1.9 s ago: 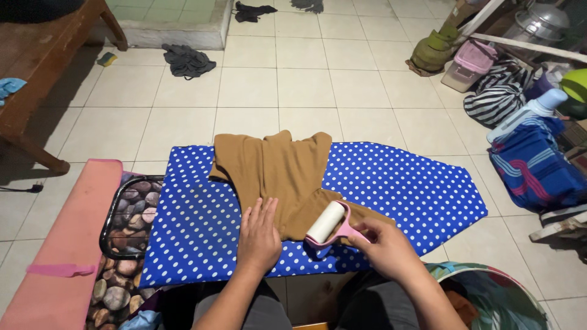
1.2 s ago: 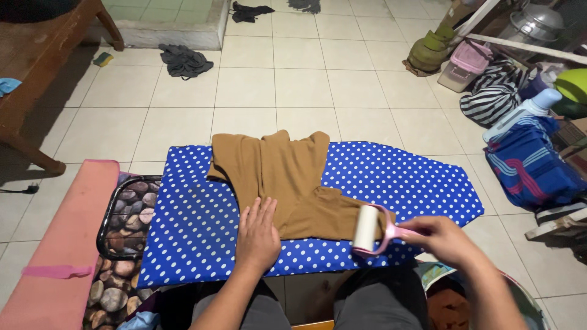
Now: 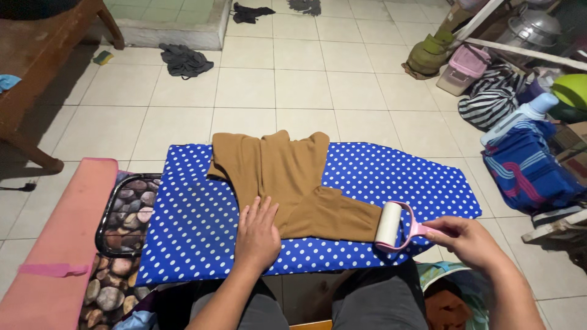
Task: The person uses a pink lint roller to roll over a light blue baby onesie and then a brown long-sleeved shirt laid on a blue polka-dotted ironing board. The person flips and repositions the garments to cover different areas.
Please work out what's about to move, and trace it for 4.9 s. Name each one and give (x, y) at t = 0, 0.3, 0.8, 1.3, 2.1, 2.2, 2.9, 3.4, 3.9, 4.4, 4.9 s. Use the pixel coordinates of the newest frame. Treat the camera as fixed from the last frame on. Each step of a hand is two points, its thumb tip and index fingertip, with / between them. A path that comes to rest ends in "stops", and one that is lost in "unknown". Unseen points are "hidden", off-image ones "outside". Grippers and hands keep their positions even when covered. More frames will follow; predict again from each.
pink lint roller: (400, 227) (359, 213) (312, 206) (384, 226) (400, 197) (399, 197) (406, 198) stops
brown long-sleeved shirt: (279, 183) (279, 183) (279, 183) (279, 183) (284, 184) (282, 184) (292, 178) (356, 198) (320, 210) (313, 233) (317, 226)
left hand: (272, 226)/(273, 205) (272, 226)/(273, 204) (271, 225)/(274, 204) (272, 226)/(273, 204) (264, 226)/(271, 215) (258, 222)/(264, 211) (268, 158)/(280, 156) (299, 70)/(296, 11) (259, 54)/(245, 3) (272, 167)/(258, 155) (320, 199)/(317, 201)
right hand: (427, 233)/(424, 227) (382, 215)/(381, 211) (327, 215)/(331, 209) (412, 232)/(407, 227) (411, 216)/(416, 211) (405, 222)/(417, 208) (377, 237)/(381, 228) (313, 268)/(312, 237) (355, 265)/(333, 238) (358, 224)/(356, 236) (332, 271)/(335, 224)

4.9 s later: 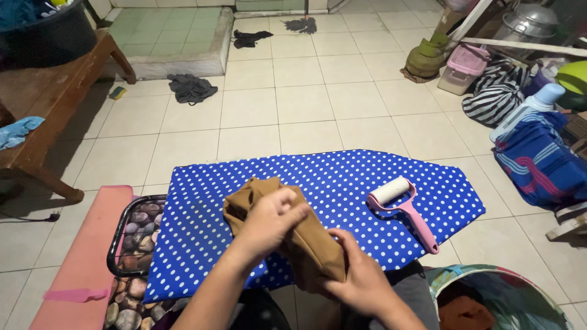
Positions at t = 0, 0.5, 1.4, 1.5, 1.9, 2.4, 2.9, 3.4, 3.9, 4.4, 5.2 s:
pink lint roller: (398, 202) (398, 202) (398, 202) (398, 202) (398, 202) (398, 202) (398, 202) (398, 202) (408, 202) (298, 207) (328, 210)
brown long-sleeved shirt: (303, 235) (296, 219) (277, 192) (280, 197) (278, 198) stops
left hand: (307, 208)/(305, 211) (261, 191)/(271, 157) (228, 214)/(235, 205) (233, 238)/(238, 230) (231, 238)/(236, 232) (250, 228)/(250, 216) (282, 236)/(286, 211) (281, 238)/(284, 218) (276, 235)/(266, 211) stops
right hand: (326, 279)/(327, 232) (371, 227)/(368, 224) (368, 234)/(358, 227) (378, 250)/(360, 235) (361, 221)/(367, 208) (347, 222)/(351, 203) (292, 220)/(301, 195) (345, 245)/(366, 218) (414, 219)/(424, 209) (314, 213)/(312, 199) (336, 206)/(342, 197)

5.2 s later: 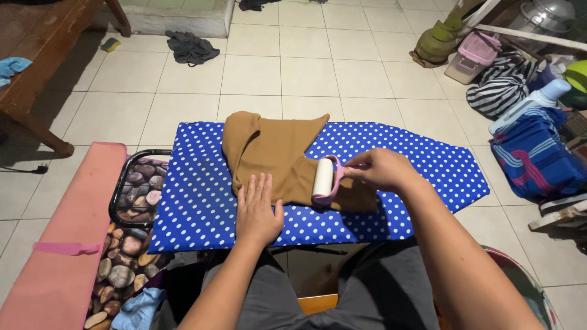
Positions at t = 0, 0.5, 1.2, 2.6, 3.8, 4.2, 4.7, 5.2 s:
pink lint roller: (332, 178) (364, 185) (311, 170) (344, 181) (384, 191) (383, 191) (382, 191) (351, 184)
left hand: (279, 203)/(266, 174) (280, 201)/(267, 175) (281, 203)/(267, 175) (278, 186)/(272, 169) stops
right hand: (342, 174)/(348, 167) (378, 187)/(382, 181) (326, 168)/(329, 160) (364, 181)/(363, 173) (404, 195)/(405, 187) (403, 193)/(404, 185) (405, 195)/(401, 186) (372, 186)/(370, 178)

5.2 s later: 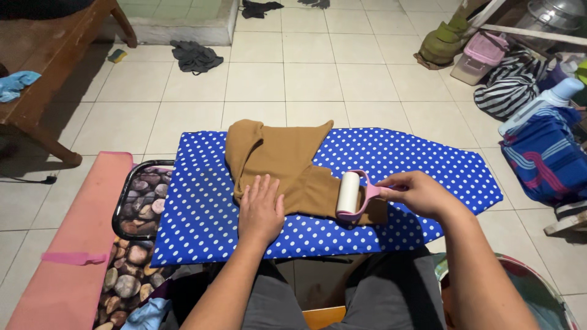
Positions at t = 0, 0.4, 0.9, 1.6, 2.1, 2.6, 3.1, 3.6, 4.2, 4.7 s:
pink lint roller: (359, 193) (365, 196) (370, 199) (368, 198) (368, 198) (347, 191) (341, 184) (340, 192) (323, 185) (313, 182)
right hand: (380, 195)/(378, 186) (384, 197)/(384, 189) (391, 200)/(389, 192) (387, 200)/(388, 193) (388, 200)/(388, 192) (364, 192)/(364, 185) (359, 185)/(361, 180) (353, 191)/(358, 187) (337, 187)/(341, 183) (329, 185)/(330, 180)

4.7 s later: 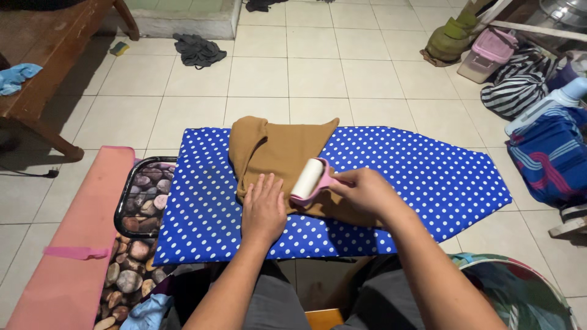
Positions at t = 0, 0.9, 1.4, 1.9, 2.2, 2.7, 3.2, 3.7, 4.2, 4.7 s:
pink lint roller: (316, 182) (306, 181) (309, 185) (322, 195) (306, 185) (317, 191) (347, 197) (322, 184) (368, 197) (370, 196)
left hand: (281, 194)/(278, 180) (281, 191)/(269, 170) (284, 192)/(272, 170) (286, 193)/(274, 172) (285, 192)/(273, 173) (285, 193)/(273, 175) stops
right hand: (331, 185)/(333, 180) (317, 187)/(320, 181) (320, 196)/(323, 188) (337, 206)/(338, 197) (316, 196)/(319, 191) (330, 199)/(332, 192) (365, 200)/(365, 192) (339, 188)/(343, 181) (389, 203)/(391, 196) (387, 196)/(390, 192)

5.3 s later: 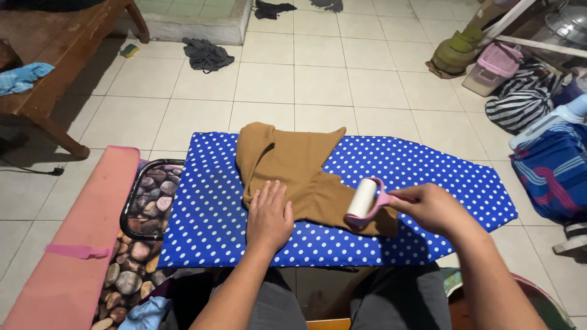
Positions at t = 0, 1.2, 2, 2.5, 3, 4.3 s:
pink lint roller: (372, 201) (386, 202) (390, 205) (407, 214) (383, 202) (383, 200)
right hand: (389, 202)/(392, 197) (407, 209)/(408, 205) (410, 212)/(413, 207) (429, 221)/(431, 215) (403, 210)/(402, 204) (407, 207)/(405, 200)

